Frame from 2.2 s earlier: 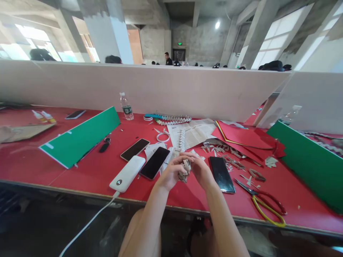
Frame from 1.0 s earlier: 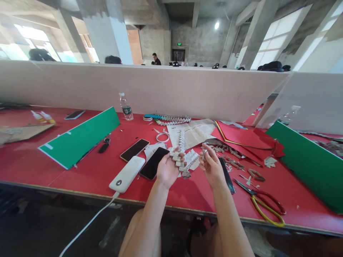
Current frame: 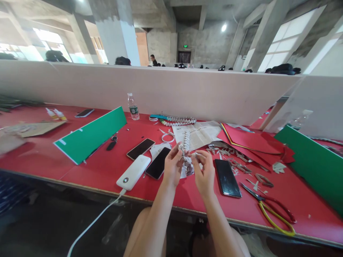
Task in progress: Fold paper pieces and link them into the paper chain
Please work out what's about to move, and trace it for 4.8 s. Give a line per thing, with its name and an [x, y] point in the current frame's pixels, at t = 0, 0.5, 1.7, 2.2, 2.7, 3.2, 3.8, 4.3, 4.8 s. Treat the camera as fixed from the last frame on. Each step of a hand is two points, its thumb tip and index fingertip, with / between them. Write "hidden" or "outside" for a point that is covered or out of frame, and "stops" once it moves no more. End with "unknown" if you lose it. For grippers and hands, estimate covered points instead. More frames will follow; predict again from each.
folded newspaper chain: [186, 163] [191, 170] [190, 175] [191, 177] [190, 179] [192, 180] [193, 180] [195, 176] [192, 172]
left hand: [183, 151]/[181, 144] [192, 156]/[189, 151] [198, 165]/[199, 156] [200, 167]/[200, 158] [197, 167]/[199, 161] [198, 164]/[199, 161] [195, 159]/[196, 159] [195, 155]/[195, 154] [193, 153]/[195, 151]
right hand: [194, 158]/[195, 152] [197, 156]/[196, 153] [198, 162]/[202, 158] [199, 161]/[203, 159] [196, 163]/[199, 161] [197, 162]/[193, 159] [197, 160]/[194, 159] [197, 156]/[194, 155] [200, 155]/[204, 149]

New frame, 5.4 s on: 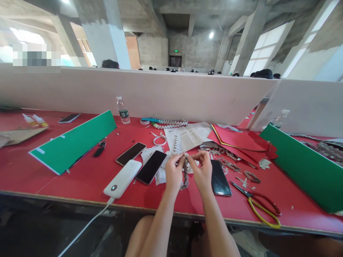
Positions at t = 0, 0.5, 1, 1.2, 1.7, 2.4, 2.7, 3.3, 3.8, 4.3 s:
folded newspaper chain: [185, 176] [189, 178] [189, 179] [189, 180] [189, 179] [189, 180] [189, 180] [190, 180] [190, 181] [189, 178]
right hand: [191, 156]/[196, 157] [192, 156]/[198, 158] [191, 158]/[196, 159] [191, 158]/[193, 158] [191, 157]/[196, 159] [191, 157]/[196, 160] [191, 157]/[197, 160] [191, 157]/[197, 162] [192, 161]/[197, 166] [191, 159]/[195, 156]

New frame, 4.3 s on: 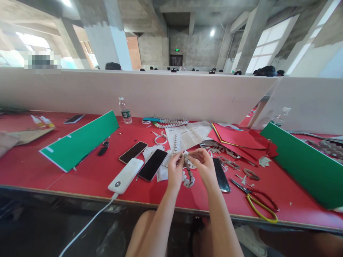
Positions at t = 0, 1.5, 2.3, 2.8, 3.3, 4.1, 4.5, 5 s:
folded newspaper chain: [188, 174] [179, 174] [177, 166] [179, 162] [179, 163] [179, 167] [173, 173] [175, 175]
left hand: [184, 156]/[185, 150] [183, 157]/[179, 146] [181, 157]/[174, 148] [181, 159]/[177, 151] [183, 164]/[183, 155] [183, 164]/[179, 150] [178, 161]/[170, 149] [181, 164]/[174, 152]
right hand: [190, 157]/[194, 154] [186, 162]/[188, 148] [184, 163]/[184, 154] [187, 165]/[183, 154] [189, 161]/[185, 162] [191, 163]/[185, 161] [183, 168]/[180, 157] [184, 165]/[180, 159]

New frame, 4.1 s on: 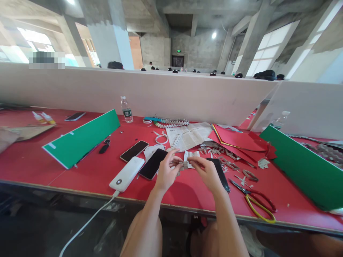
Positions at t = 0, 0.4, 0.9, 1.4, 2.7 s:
folded newspaper chain: [181, 166] [175, 172] [176, 174] [178, 179] [176, 180]
left hand: [184, 163]/[181, 150] [180, 160]/[172, 148] [183, 163]/[175, 151] [183, 164]/[177, 155] [184, 160]/[182, 154]
right hand: [192, 163]/[187, 160] [185, 167]/[182, 157] [186, 165]/[182, 158] [186, 165]/[182, 160] [186, 163]/[184, 167]

